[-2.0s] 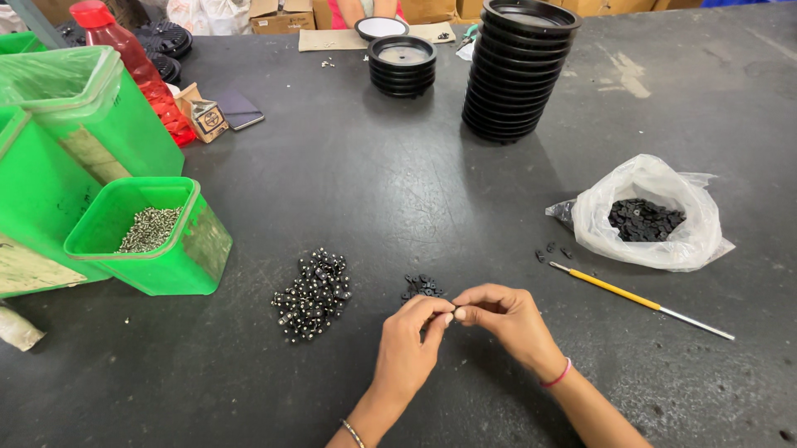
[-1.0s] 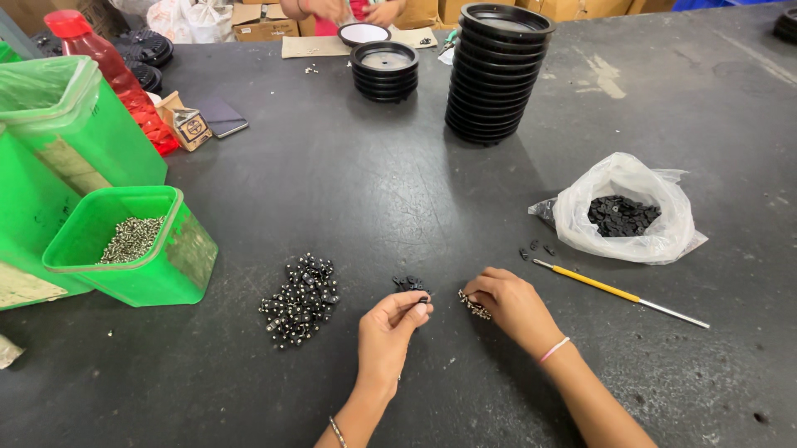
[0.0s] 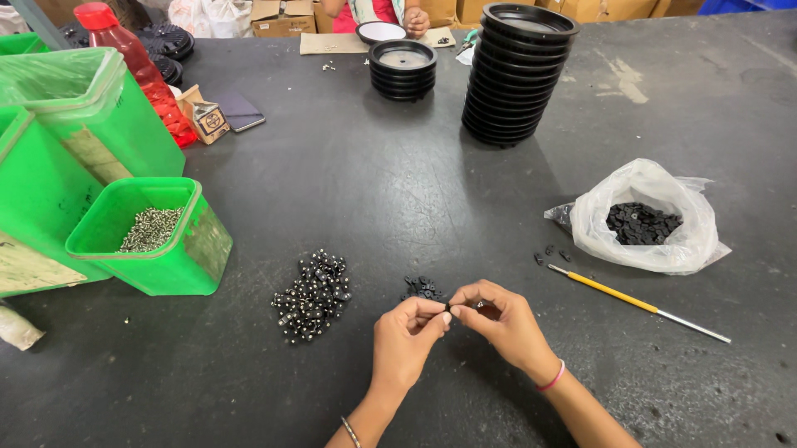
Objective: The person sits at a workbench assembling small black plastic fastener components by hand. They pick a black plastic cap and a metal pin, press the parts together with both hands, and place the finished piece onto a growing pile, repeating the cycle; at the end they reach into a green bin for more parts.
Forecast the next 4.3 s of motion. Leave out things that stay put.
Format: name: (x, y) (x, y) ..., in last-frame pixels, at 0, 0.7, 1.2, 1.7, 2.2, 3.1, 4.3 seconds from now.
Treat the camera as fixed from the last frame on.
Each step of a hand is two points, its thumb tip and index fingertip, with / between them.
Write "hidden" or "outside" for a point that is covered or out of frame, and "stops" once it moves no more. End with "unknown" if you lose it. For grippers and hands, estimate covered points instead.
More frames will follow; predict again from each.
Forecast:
small black plastic cap: (447, 307) (344, 276) hidden hidden hidden hidden hidden
small black plastic cap: hidden hidden hidden (420, 301) (434, 310) (445, 312) (438, 299)
small metal pin: hidden hidden hidden (473, 291) (465, 295) (448, 312) hidden
left hand: (445, 316)/(445, 311) (344, 279)/(342, 272) (423, 307)/(422, 293) (414, 300)/(414, 300) (429, 309)/(430, 312) (441, 321)/(435, 315) (435, 306)/(439, 299)
right hand: (459, 312)/(456, 306) (492, 277)/(485, 266) (500, 273)/(493, 267) (479, 296)/(475, 284) (471, 298)/(471, 291) (456, 318)/(450, 307) (478, 300)/(470, 290)

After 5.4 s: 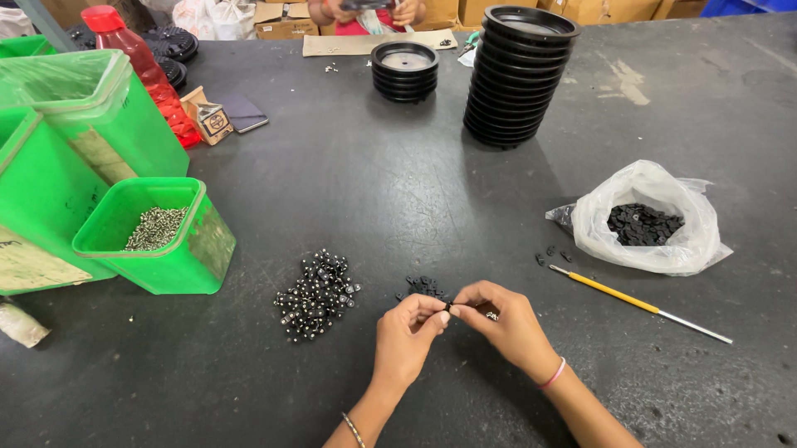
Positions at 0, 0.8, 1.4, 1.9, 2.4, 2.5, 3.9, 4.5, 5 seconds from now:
small black plastic cap: (447, 307) (452, 309) (451, 317) (428, 300) hidden hidden hidden hidden hidden
small metal pin: hidden hidden hidden hidden hidden hidden (466, 307) (466, 296) (448, 307)
left hand: (445, 314)/(445, 309) (449, 317)/(449, 314) (451, 321)/(448, 321) (422, 302)/(420, 298) (399, 300)/(407, 292) (410, 310)/(415, 298) (431, 313)/(434, 305) (433, 310)/(433, 301) (440, 314)/(437, 306)
right hand: (458, 311)/(459, 302) (461, 312)/(455, 304) (457, 314)/(460, 314) (470, 297)/(462, 282) (498, 278)/(494, 270) (496, 282)/(494, 272) (474, 312)/(471, 303) (473, 295)/(467, 289) (456, 312)/(454, 307)

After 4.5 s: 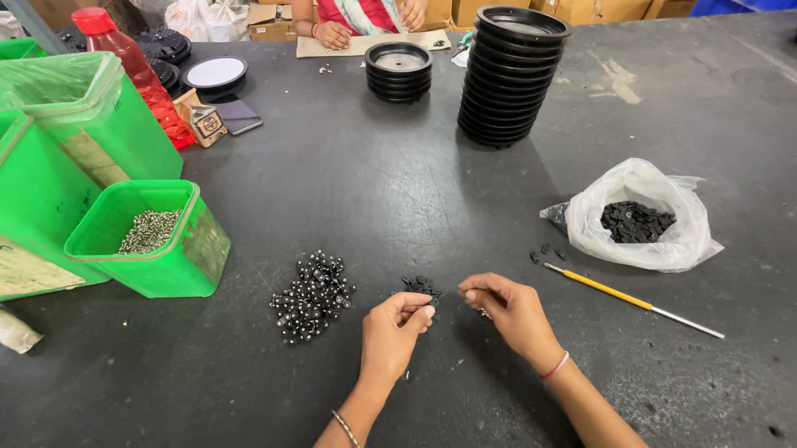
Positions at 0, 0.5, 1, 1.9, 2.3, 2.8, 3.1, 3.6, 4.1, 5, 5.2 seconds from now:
small black plastic cap: (433, 302) (441, 306) (446, 309) (429, 294) (435, 298) (442, 304) (446, 306) (448, 308) (450, 309) hidden hidden
small metal pin: (462, 295) (444, 306) (447, 309) hidden hidden hidden hidden hidden hidden hidden hidden
small metal pin: hidden hidden hidden (475, 305) (478, 292) (452, 300) (450, 305) (449, 308) (451, 309) hidden hidden
left hand: (429, 310)/(429, 300) (437, 313)/(433, 306) (440, 314)/(440, 307) (428, 302)/(429, 293) (435, 307)/(434, 298) (441, 311)/(439, 306) (446, 313)/(444, 310) (447, 316)/(444, 313) (447, 315)/(444, 311) (396, 320)/(395, 313) (396, 319)/(392, 312)
right hand: (469, 294)/(463, 288) (452, 312)/(450, 306) (456, 312)/(450, 301) (481, 313)/(484, 305) (485, 290)/(485, 290) (462, 305)/(456, 299) (459, 306)/(453, 303) (459, 310)/(450, 300) (457, 313)/(449, 299) (499, 309)/(499, 292) (495, 329)/(494, 296)

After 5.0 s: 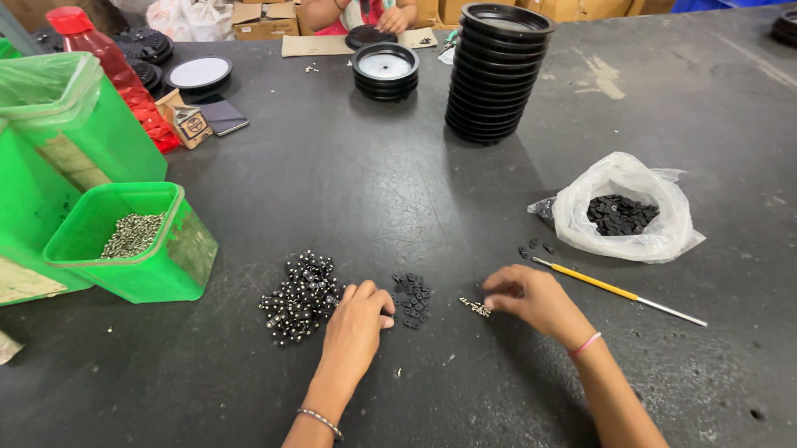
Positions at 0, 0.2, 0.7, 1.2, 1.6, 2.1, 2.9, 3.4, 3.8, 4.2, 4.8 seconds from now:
small black plastic cap: hidden hidden (405, 309) (417, 301) (423, 304) (431, 306) (441, 306) (422, 297) (427, 299) (429, 299) (437, 305)
small metal pin: hidden hidden hidden hidden (471, 294) (445, 297) (442, 306) hidden hidden hidden hidden
small metal pin: hidden hidden hidden hidden hidden hidden hidden (481, 280) (478, 278) (445, 291) (440, 302)
left hand: (388, 318)/(387, 312) (388, 317)/(384, 311) (404, 313)/(395, 306) (416, 307)/(413, 296) (423, 309)/(422, 305) (431, 312)/(429, 306) (437, 315)/(438, 311) (420, 302)/(418, 299) (426, 308)/(431, 294) (428, 307)/(427, 298) (435, 313)/(433, 307)
right hand: (491, 304)/(490, 288) (487, 324)/(485, 292) (463, 294)/(456, 284) (494, 283)/(489, 273) (477, 299)/(472, 288) (454, 302)/(453, 295) (452, 308)/(443, 303) (497, 278)/(493, 265) (485, 283)/(483, 275) (454, 298)/(454, 289) (446, 306)/(447, 298)

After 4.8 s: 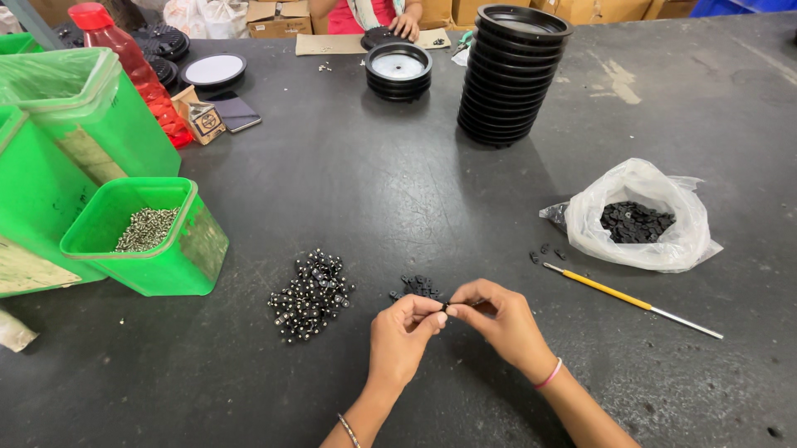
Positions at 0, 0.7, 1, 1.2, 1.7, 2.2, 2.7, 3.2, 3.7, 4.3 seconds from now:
small black plastic cap: (445, 307) (347, 273) hidden hidden hidden hidden hidden hidden hidden hidden
small black plastic cap: hidden hidden hidden hidden (415, 314) (420, 301) (434, 309) (442, 308) (447, 311) (425, 293)
small metal pin: hidden hidden hidden hidden hidden hidden (472, 296) (445, 308) (448, 311) hidden
left hand: (443, 315)/(441, 310) (341, 277)/(339, 272) (344, 283)/(344, 275) (401, 302)/(411, 295) (417, 319)/(411, 311) (420, 304)/(412, 298) (432, 315)/(429, 304) (438, 316)/(435, 309) (442, 318)/(440, 312) (419, 296)/(418, 294)
right hand: (454, 309)/(455, 301) (487, 281)/(482, 267) (485, 285)/(482, 275) (474, 293)/(470, 282) (485, 288)/(481, 278) (483, 304)/(481, 297) (478, 301)/(477, 295) (454, 313)/(452, 305) (456, 315)/(450, 307) (488, 303)/(482, 294)

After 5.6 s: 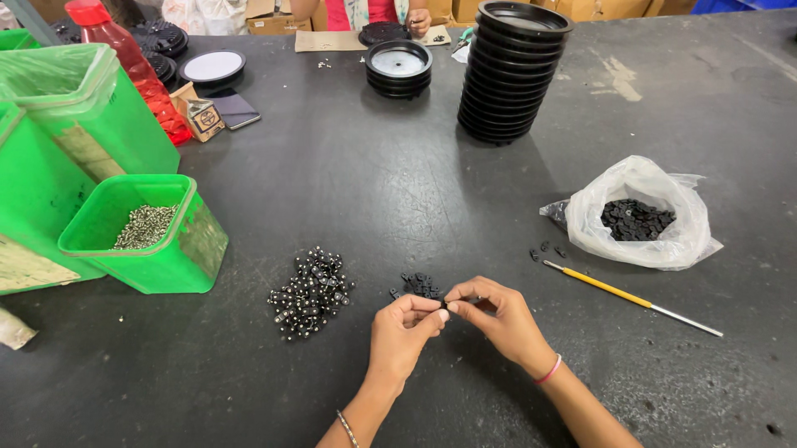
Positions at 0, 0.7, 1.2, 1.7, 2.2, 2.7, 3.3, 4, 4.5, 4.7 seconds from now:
small black plastic cap: (443, 305) (447, 309) (315, 277) hidden hidden hidden hidden hidden hidden hidden
small black plastic cap: hidden hidden hidden hidden (410, 306) (422, 298) (439, 303) (445, 306) (445, 301) (428, 289)
small metal pin: hidden hidden hidden hidden hidden (476, 292) (446, 303) (446, 306) (447, 301) hidden
left hand: (444, 314)/(442, 309) (444, 317)/(444, 312) (315, 280)/(312, 277) (412, 310)/(430, 295) (408, 310)/(408, 303) (416, 300)/(420, 294) (436, 310)/(434, 302) (439, 311)/(440, 303) (440, 307)/(439, 297) (422, 294)/(423, 290)
right hand: (455, 307)/(452, 302) (457, 311)/(451, 305) (496, 270)/(488, 262) (494, 275)/(488, 268) (494, 277)/(492, 268) (485, 297)/(481, 288) (456, 308)/(456, 301) (456, 310)/(449, 299) (469, 299)/(463, 278) (481, 295)/(478, 283)

